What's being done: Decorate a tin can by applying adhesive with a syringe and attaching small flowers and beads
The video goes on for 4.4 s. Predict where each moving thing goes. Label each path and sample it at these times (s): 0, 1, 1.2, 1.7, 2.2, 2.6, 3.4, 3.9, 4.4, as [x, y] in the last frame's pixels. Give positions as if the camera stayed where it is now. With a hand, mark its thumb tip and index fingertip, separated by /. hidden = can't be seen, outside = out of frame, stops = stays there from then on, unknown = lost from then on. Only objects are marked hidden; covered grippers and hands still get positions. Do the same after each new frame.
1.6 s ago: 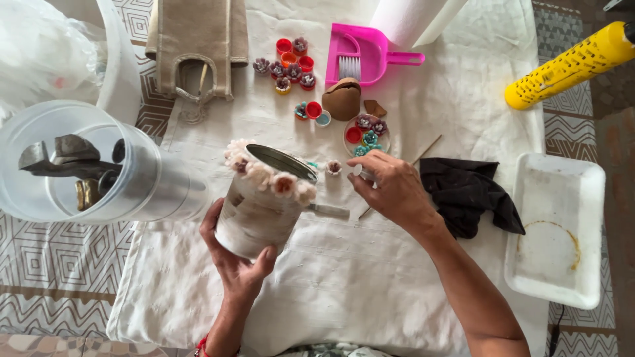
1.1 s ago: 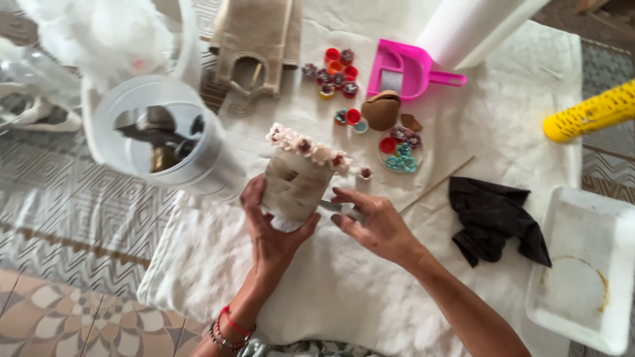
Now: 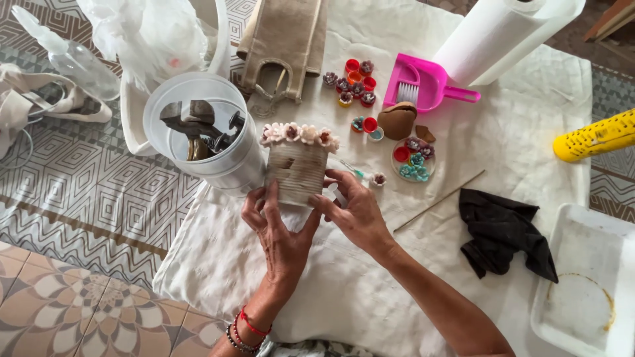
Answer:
clear plastic syringe: [339, 196] [411, 195] [424, 195] stops
small knife with pale handle: hidden hidden hidden hidden [458, 207] [461, 235] [477, 233] [473, 234] [469, 231]
white and maroon flower: [378, 180] hidden hidden [392, 192] [388, 206] [393, 217] [393, 228] [399, 229] [400, 232]
small clear plastic cap: [377, 184] hidden hidden [385, 192] [389, 209] [392, 222] hidden hidden hidden
left hand: [318, 202]/[274, 181] [380, 184]/[387, 174] [378, 187]/[385, 178] [398, 196]/[403, 178] [393, 221]/[387, 187] [397, 227]/[394, 200] [397, 239]/[401, 217] [401, 231]/[403, 221] [402, 236]/[405, 225]
right hand: [310, 197]/[321, 172] [388, 225]/[382, 220] [400, 225]/[391, 214] [392, 224]/[377, 214] [448, 223]/[448, 211] [438, 239]/[449, 239] [462, 247]/[477, 225] [454, 244]/[468, 245] [449, 241]/[463, 241]

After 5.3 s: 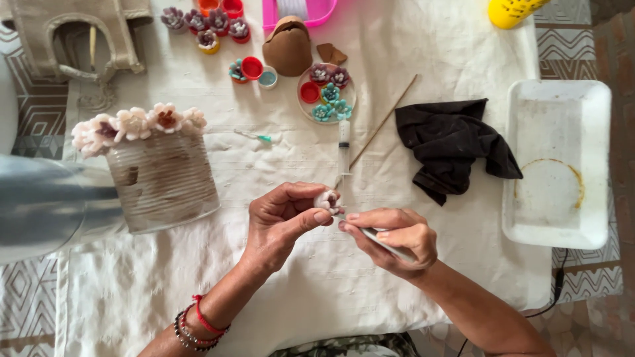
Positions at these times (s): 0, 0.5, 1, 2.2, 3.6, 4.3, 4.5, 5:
small knife with pale handle: [378, 240] [375, 248] [422, 237] [399, 227] [384, 195] [388, 250] [386, 250] [375, 254]
white and maroon flower: [329, 201] [328, 201] [335, 204] [341, 220] [330, 217] [325, 224] stops
small clear plastic cap: hidden hidden [331, 204] [337, 218] [330, 212] [327, 217] stops
left hand: [328, 213]/[325, 191] [328, 213]/[324, 192] [329, 212]/[338, 188] [331, 221]/[348, 209] [320, 207]/[344, 207] [316, 204]/[339, 216] stops
right hand: [344, 230]/[376, 238] [349, 233]/[376, 244] [397, 237]/[433, 233] [385, 230]/[403, 224] [382, 194]/[388, 192] [375, 256]/[387, 255] [374, 257]/[383, 256] [358, 252]/[367, 255]

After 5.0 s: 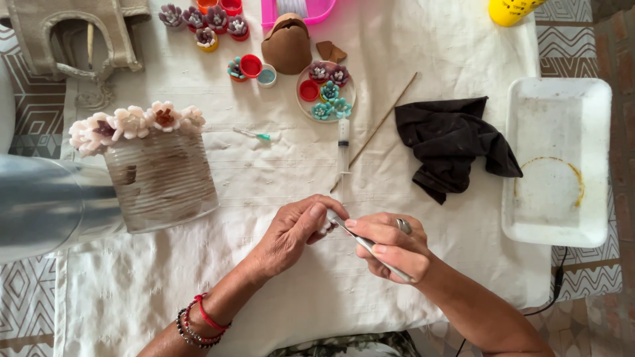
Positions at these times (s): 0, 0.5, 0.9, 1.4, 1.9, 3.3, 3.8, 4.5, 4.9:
small knife with pale handle: [375, 251] [370, 210] [367, 202] [372, 221] [367, 211] [360, 236] [364, 240] [368, 225] [372, 216]
white and maroon flower: [327, 222] [319, 223] [316, 222] [317, 217] [320, 232] [328, 223] [326, 220] [327, 213] [335, 203]
small clear plastic cap: [330, 215] hidden hidden hidden hidden [324, 218] [324, 216] [324, 210] [331, 200]
left hand: [318, 204]/[342, 217] [314, 195]/[332, 222] [312, 191]/[331, 221] [310, 185]/[333, 216] [326, 197]/[322, 236] [334, 234]/[328, 219] [335, 239]/[329, 213] [332, 221]/[328, 210] [326, 204]/[332, 191]
right hand: [358, 250]/[367, 253] [361, 211]/[371, 207] [364, 202]/[372, 198] [352, 221]/[372, 215] [355, 216]/[367, 209] [323, 234]/[323, 206] [326, 232]/[331, 214] [330, 227]/[329, 203] [333, 221]/[336, 193]

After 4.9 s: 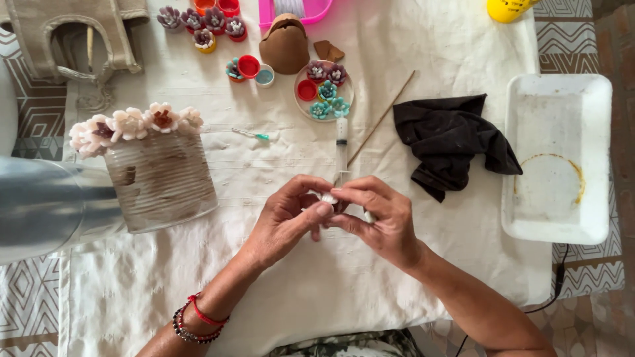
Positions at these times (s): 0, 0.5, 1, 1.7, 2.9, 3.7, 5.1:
small knife with pale handle: [368, 215] [364, 220] [357, 240] [357, 248] [373, 229] stops
small clear plastic cap: [327, 199] [328, 199] [326, 213] [325, 201] [332, 204] stops
left hand: [323, 203]/[330, 190] [327, 210]/[331, 192] [323, 205]/[330, 194] [325, 212]/[329, 189] [329, 212]/[333, 193] stops
right hand: [329, 220]/[332, 192] [330, 219]/[332, 194] [332, 217]/[327, 204] [337, 214]/[326, 209] [338, 213]/[338, 208] [344, 212]/[339, 207] [330, 216]/[332, 200]

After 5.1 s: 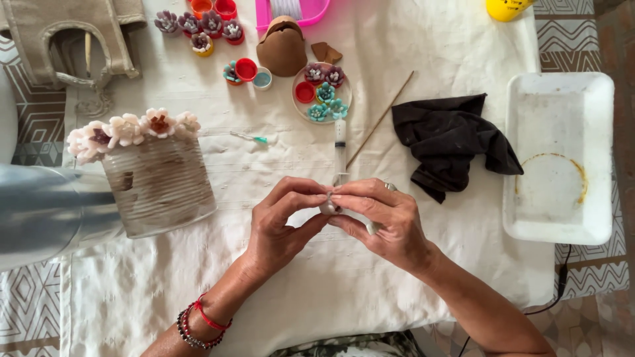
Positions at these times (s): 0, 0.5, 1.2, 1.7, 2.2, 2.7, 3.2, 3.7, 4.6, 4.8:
small knife with pale handle: [370, 227] [374, 211] [388, 201] [388, 201] [386, 202] [357, 208] [327, 214] [331, 203] hidden hidden
white and maroon flower: [332, 206] [335, 209] [359, 189] [344, 196] [338, 200] [328, 186] hidden hidden [302, 180] [302, 182]
small clear plastic cap: [327, 207] [330, 211] [304, 181] [299, 160] [295, 141] [291, 124] stops
left hand: [332, 212]/[327, 196] [335, 216]/[333, 204] [307, 187]/[307, 169] [300, 136]/[297, 130] [296, 132]/[288, 113] [331, 203]/[337, 166] [294, 201]/[290, 148] [306, 186]/[312, 164] [296, 200]/[272, 153] [279, 198]/[270, 153]
right hand: [329, 218]/[330, 202] [335, 216]/[337, 205] [366, 183]/[351, 173] [353, 197]/[343, 178] [336, 208]/[339, 188] [325, 193]/[330, 178] [301, 188]/[294, 179] [305, 193]/[300, 186] [331, 195]/[311, 191] [336, 179]/[317, 175]

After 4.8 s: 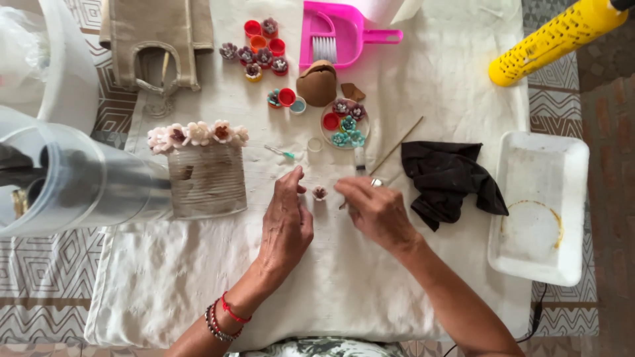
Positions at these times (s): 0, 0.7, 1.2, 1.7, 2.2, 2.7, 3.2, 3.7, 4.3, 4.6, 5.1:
small knife with pale handle: hidden [303, 91] [303, 100] [303, 109] [368, 165] [391, 137] [384, 138] [385, 145] [371, 151] [370, 150] [365, 146]
flower in yellow cap: [253, 72] [253, 72] [255, 75] [288, 107] [330, 171] [326, 167] [329, 172] stops
left hand: [300, 206]/[300, 167] [312, 180]/[312, 149] [304, 176]/[307, 153] [304, 162]/[282, 136] [333, 179]/[328, 159] [328, 180]/[326, 156] [324, 178]/[332, 154] [324, 179]/[330, 156] [325, 184]/[329, 160] [321, 181]/[328, 160] [321, 175]/[332, 156]
right hand: [350, 197]/[335, 190] [301, 96]/[293, 87] [264, 70]/[256, 74] [289, 121]/[289, 102] [336, 171]/[339, 165] [404, 128]/[371, 130] [378, 140]/[376, 136] [369, 147]/[375, 142] [353, 153]/[359, 149] [350, 153]/[354, 152] [353, 148]/[352, 148]

